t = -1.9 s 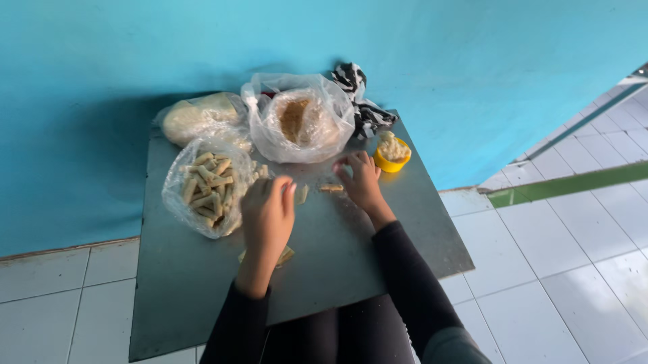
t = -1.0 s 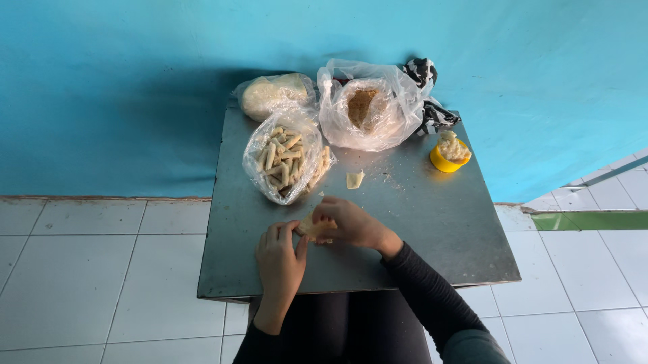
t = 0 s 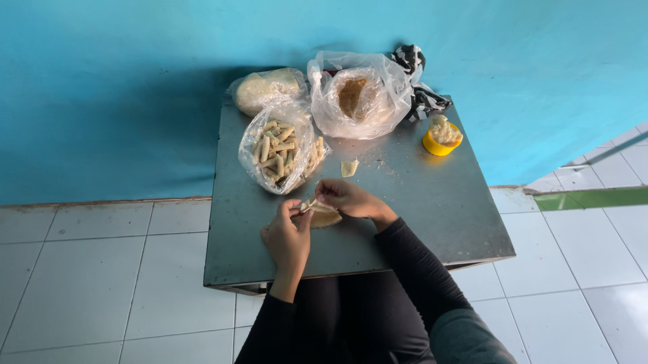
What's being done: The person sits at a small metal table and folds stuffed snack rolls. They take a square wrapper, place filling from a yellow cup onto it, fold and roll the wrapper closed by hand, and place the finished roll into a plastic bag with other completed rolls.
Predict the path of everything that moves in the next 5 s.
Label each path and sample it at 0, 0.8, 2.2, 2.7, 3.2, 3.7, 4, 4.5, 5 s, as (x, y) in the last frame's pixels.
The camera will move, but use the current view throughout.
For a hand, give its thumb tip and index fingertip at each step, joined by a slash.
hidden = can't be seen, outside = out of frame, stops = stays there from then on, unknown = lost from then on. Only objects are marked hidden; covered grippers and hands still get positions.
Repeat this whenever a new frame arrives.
pale triangular pastry wrapper: (314, 206) (381, 167) (383, 188) stops
left hand: (312, 211)/(298, 202) (301, 231)/(302, 210) (372, 201)/(371, 194) (376, 205)/(378, 196) (379, 206)/(380, 197) (377, 204)/(378, 198) (369, 196)/(368, 195) stops
right hand: (318, 198)/(318, 200) (395, 176)/(388, 161) (450, 153)/(456, 138) (398, 191)/(380, 177) (404, 188)/(383, 173) (407, 192)/(387, 178) (396, 198)/(381, 174) (423, 191)/(401, 185) (375, 136)/(368, 117)

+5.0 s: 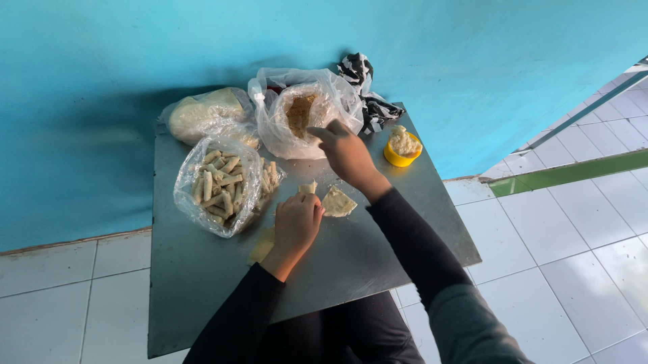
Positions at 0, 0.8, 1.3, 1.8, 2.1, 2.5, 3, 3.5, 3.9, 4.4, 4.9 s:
small clear plastic spoon: hidden (303, 117) (320, 121) (348, 194) (348, 206) (354, 184) hidden hidden hidden hidden hidden
left hand: (324, 208)/(317, 208) (326, 205)/(318, 204) (326, 201)/(321, 193) (323, 202)/(317, 194) (321, 202)/(316, 194) (322, 199)/(321, 195) (331, 208)/(329, 208) (328, 219)/(328, 210) (327, 218)/(327, 210) (326, 212)/(328, 209) (327, 199)/(323, 196)
right hand: (321, 149)/(311, 131) (308, 118)/(305, 116) (351, 122)/(340, 119) (372, 193)/(363, 194) (370, 210)/(361, 208) (381, 192)/(373, 190) (345, 191)/(349, 178) (347, 203)/(348, 194) (349, 204)/(350, 200) (334, 217)/(332, 205) (329, 200)/(335, 194)

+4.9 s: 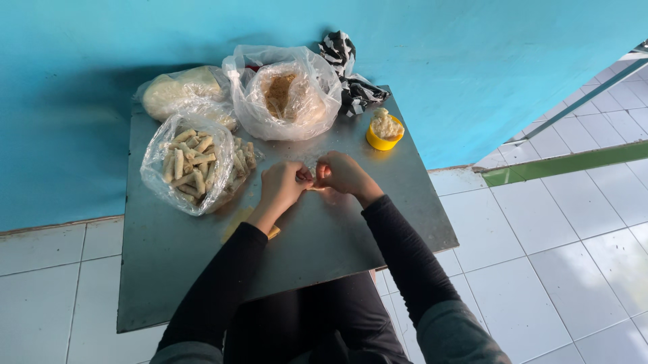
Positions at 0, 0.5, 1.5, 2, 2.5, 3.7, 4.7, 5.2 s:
pale triangular pastry wrapper: (315, 186) (310, 179) (311, 169) (305, 165) (202, 150) hidden hidden hidden
left hand: (313, 183)/(309, 179) (309, 177)/(300, 176) (303, 169)/(296, 168) (288, 146)/(279, 144) (237, 247)/(221, 231) (299, 185)/(293, 179) (306, 192)/(305, 190) (306, 192)/(304, 189)
right hand: (316, 184)/(322, 178) (317, 176)/(321, 171) (318, 165)/(323, 161) (315, 160)/(314, 150) (212, 155)/(210, 143) (369, 148)/(375, 121) (331, 189)/(319, 172) (332, 190)/(311, 170)

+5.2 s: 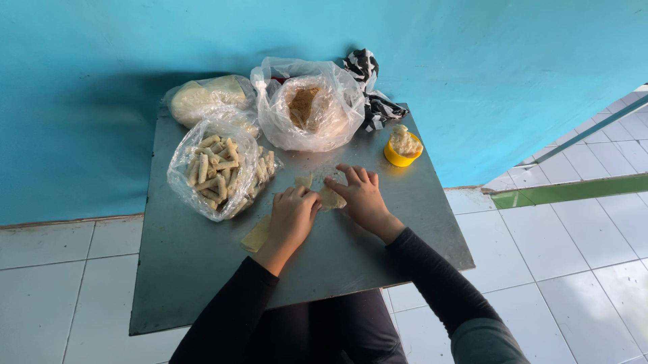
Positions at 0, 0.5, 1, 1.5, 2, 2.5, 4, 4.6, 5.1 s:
small clear plastic spoon: hidden hidden (307, 115) (299, 106) (313, 115) (339, 169) hidden hidden hidden
right hand: (346, 203)/(326, 182) (357, 175)/(343, 159) (305, 132)/(298, 123) (299, 101)/(303, 103) (335, 106)/(327, 108) (374, 161)/(364, 165) (350, 175)/(355, 164) (345, 193)/(346, 191) (330, 208)/(329, 197)

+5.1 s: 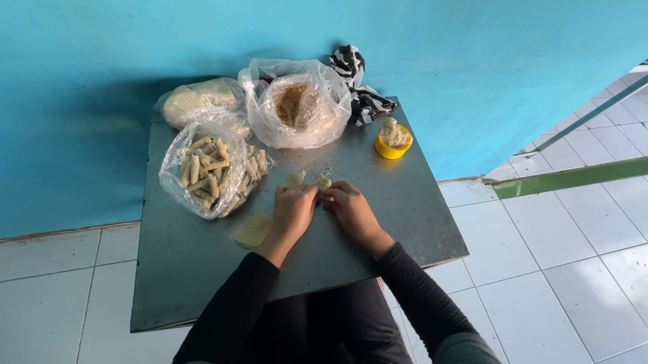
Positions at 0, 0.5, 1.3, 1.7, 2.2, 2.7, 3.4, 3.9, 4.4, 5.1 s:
pale triangular pastry wrapper: (323, 186) (322, 188) (320, 185) (321, 187) (319, 181) (315, 173) (234, 134) hidden hidden hidden
pale triangular pastry wrapper: hidden hidden hidden hidden hidden hidden (261, 227) (253, 227) (255, 229) (317, 186)
left hand: (315, 196)/(317, 194) (320, 187)/(315, 180) (319, 183)/(310, 183) (320, 188)/(314, 185) (318, 180)/(312, 178) (308, 163)/(298, 160) (238, 142)/(218, 139) (251, 235)/(232, 228) (251, 233)/(234, 224) (264, 221)/(251, 212)
right hand: (326, 203)/(325, 192) (324, 186)/(328, 179) (323, 182)/(330, 179) (327, 189)/(329, 182) (323, 179)/(327, 173) (320, 162)/(330, 157) (297, 187)/(298, 179) (263, 231)/(259, 227) (260, 223)/(255, 222) (329, 192)/(321, 186)

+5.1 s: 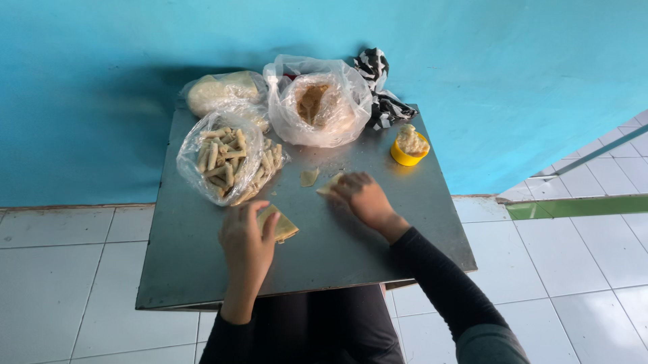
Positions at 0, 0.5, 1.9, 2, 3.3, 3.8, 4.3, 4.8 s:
pale triangular pastry wrapper: (330, 186) (342, 193) (333, 203) stops
left hand: (276, 215)/(264, 205) (319, 200)/(324, 195) (322, 201)/(313, 197) stops
right hand: (342, 194)/(334, 187) (368, 200)/(356, 180) (352, 195)/(330, 181) (352, 202)/(329, 186) (414, 164)/(417, 142) (405, 167)/(407, 150) (341, 212)/(323, 194) (355, 206)/(336, 192)

